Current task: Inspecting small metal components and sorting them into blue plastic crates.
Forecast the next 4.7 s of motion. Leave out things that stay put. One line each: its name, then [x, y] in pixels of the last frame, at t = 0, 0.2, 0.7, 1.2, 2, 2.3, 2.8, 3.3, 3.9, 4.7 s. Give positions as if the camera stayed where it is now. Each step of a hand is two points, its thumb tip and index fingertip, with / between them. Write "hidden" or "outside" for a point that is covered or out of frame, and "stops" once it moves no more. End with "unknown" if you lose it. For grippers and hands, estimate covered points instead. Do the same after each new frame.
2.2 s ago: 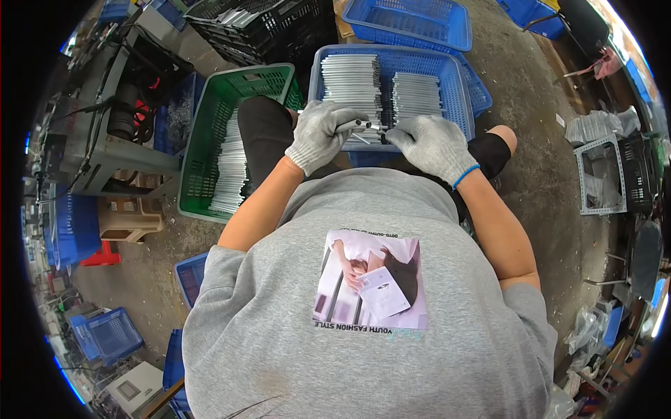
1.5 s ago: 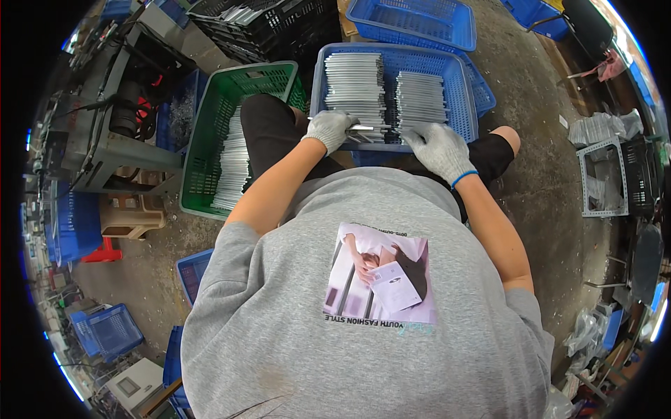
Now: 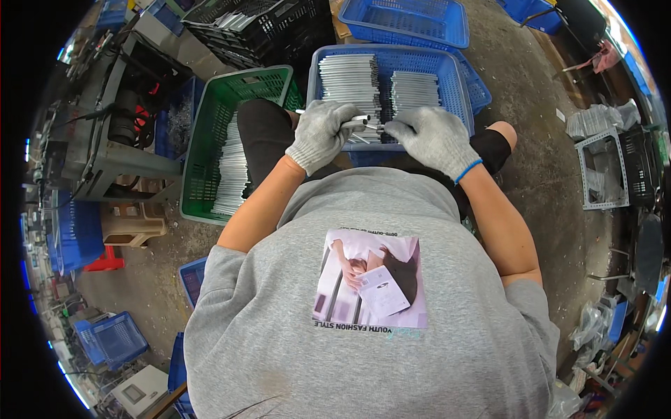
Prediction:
left hand: [360, 127]/[357, 119] [360, 127]/[357, 120] [350, 123]/[346, 121] [337, 122]/[348, 120] [357, 124]/[362, 117] [360, 124]/[361, 116] [355, 121]/[358, 115] [341, 128]/[342, 127] [355, 126]/[358, 122] [359, 119]/[360, 112]

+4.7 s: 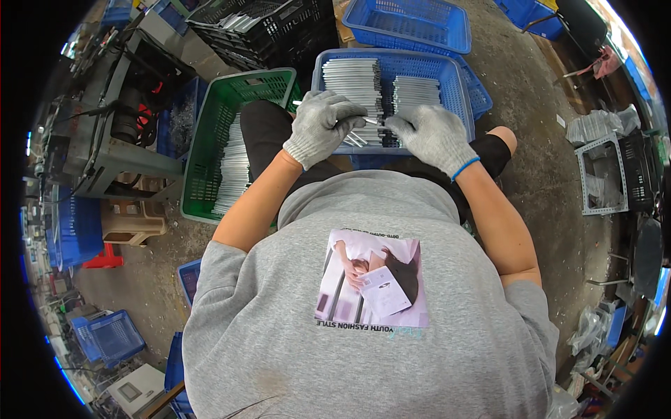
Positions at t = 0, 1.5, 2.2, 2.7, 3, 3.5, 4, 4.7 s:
small blue-handled deburring tool: [386, 124] [446, 119] [462, 102] [468, 94] [462, 102] [459, 102] [459, 103] [444, 129]
bundle of silver metal tubes: [333, 119] [351, 135] hidden hidden hidden hidden hidden hidden
bundle of silver metal tubes: hidden hidden hidden hidden hidden [420, 148] [423, 150] [432, 59]
left hand: [360, 121]/[362, 115] [351, 143]/[355, 127] [379, 133]/[383, 123] [402, 148]/[408, 127] [408, 152]/[414, 138] [417, 155]/[416, 145] [421, 163]/[419, 157] [442, 52]/[445, 54]
right hand: [393, 128]/[403, 135] [450, 115]/[447, 124] [466, 96]/[458, 103] [469, 85]/[461, 92] [466, 90]/[458, 96] [462, 91]/[454, 97] [461, 92]/[453, 99] [461, 111]/[446, 104]

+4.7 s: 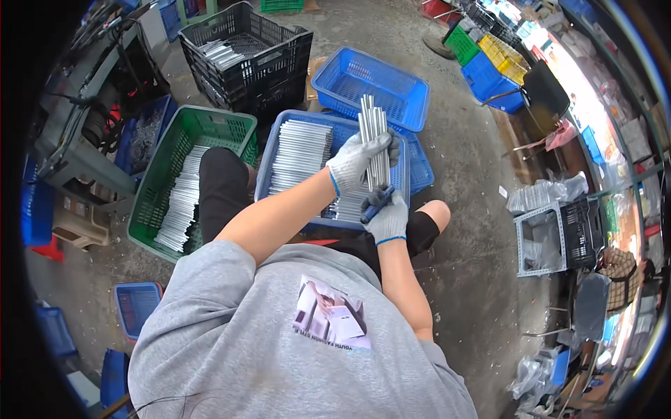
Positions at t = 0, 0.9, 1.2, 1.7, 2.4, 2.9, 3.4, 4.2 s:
small blue-handled deburring tool: [376, 205] [351, 213] [345, 211] [334, 209] [319, 205] [317, 205] [315, 206] [331, 207]
bundle of silver metal tubes: [374, 144] [331, 190] [314, 207] [271, 193] [268, 194] [270, 203] [270, 204] [285, 195]
left hand: [384, 139]/[388, 140] [327, 199]/[346, 192] [313, 219]/[332, 213] [289, 205]/[292, 198] [270, 205]/[273, 201] [270, 209]/[281, 198] [270, 207]/[280, 197] [286, 198]/[288, 192]
right hand: [396, 189]/[382, 181] [361, 142]/[351, 142] [317, 167]/[315, 157] [355, 186]/[349, 185] [329, 215]/[331, 214] [323, 215]/[329, 216] [321, 217]/[327, 219] [333, 214]/[338, 213]

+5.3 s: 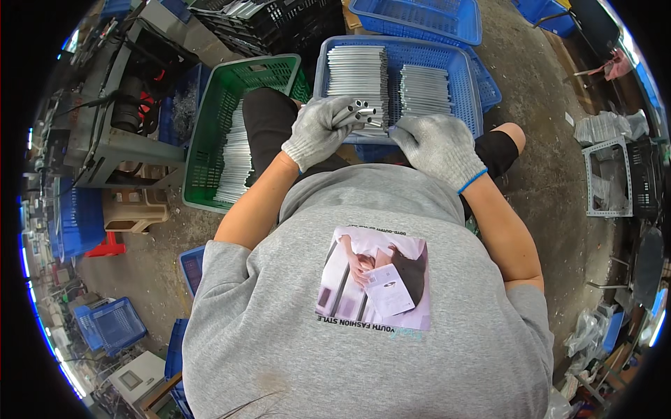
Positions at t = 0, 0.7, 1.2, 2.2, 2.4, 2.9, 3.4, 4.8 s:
small blue-handled deburring tool: [391, 129] [392, 121] [404, 119] [395, 123] [397, 124] [394, 129] [390, 131] [401, 122]
left hand: [341, 128]/[357, 116] [343, 128]/[356, 110] [354, 120]/[360, 110] [350, 133]/[355, 121] [346, 130]/[352, 122] [347, 130]/[355, 122] [340, 126]/[352, 117] [343, 117]/[350, 114]

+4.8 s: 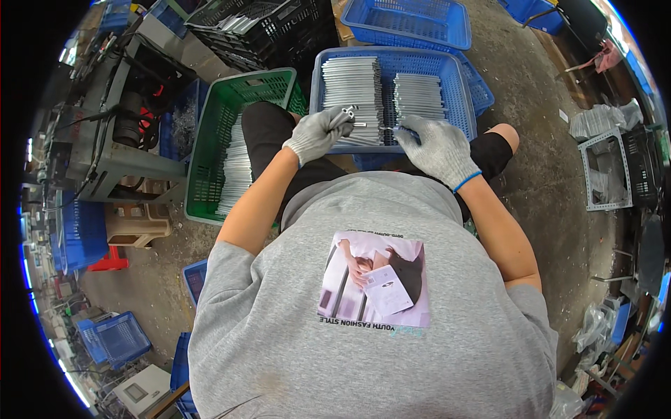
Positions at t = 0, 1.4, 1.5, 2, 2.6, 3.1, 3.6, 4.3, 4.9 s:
small blue-handled deburring tool: [395, 129] [385, 133] [383, 137] [396, 137] [391, 128] [385, 129] [384, 133] [386, 122] [398, 132]
bundle of silver metal tubes: [333, 122] [339, 127] [339, 130] [346, 129] [333, 119] [335, 131] [333, 132] [338, 125] [337, 115]
left hand: [340, 127]/[346, 124] [345, 132]/[355, 124] [349, 131]/[356, 123] [353, 129]/[352, 123] [341, 128]/[350, 123] [346, 132]/[357, 128] [354, 136]/[362, 127] [355, 126]/[362, 116] [347, 118]/[348, 112]
right hand: [404, 135]/[408, 131] [395, 136]/[403, 140] [393, 139]/[401, 143] [403, 141]/[410, 142] [401, 135]/[407, 137] [395, 134]/[404, 137] [394, 138]/[402, 142] [395, 128]/[403, 135] [406, 137]/[412, 139]

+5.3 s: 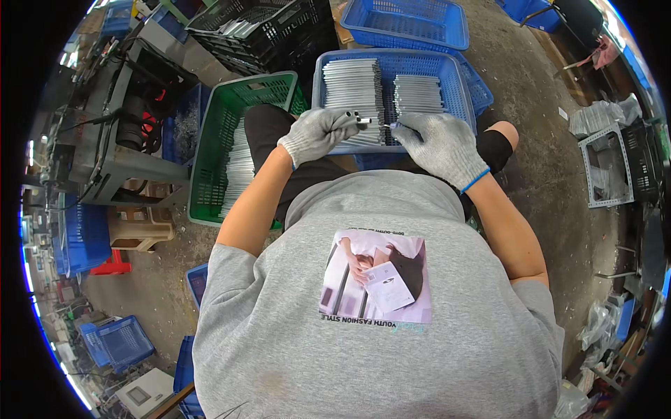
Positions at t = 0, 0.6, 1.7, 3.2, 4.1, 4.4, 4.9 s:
left hand: [342, 132]/[351, 131] [350, 135]/[362, 129] [356, 125]/[363, 114] [354, 128]/[363, 122] [351, 127]/[366, 117] [351, 119]/[356, 114] [350, 116]/[352, 116]

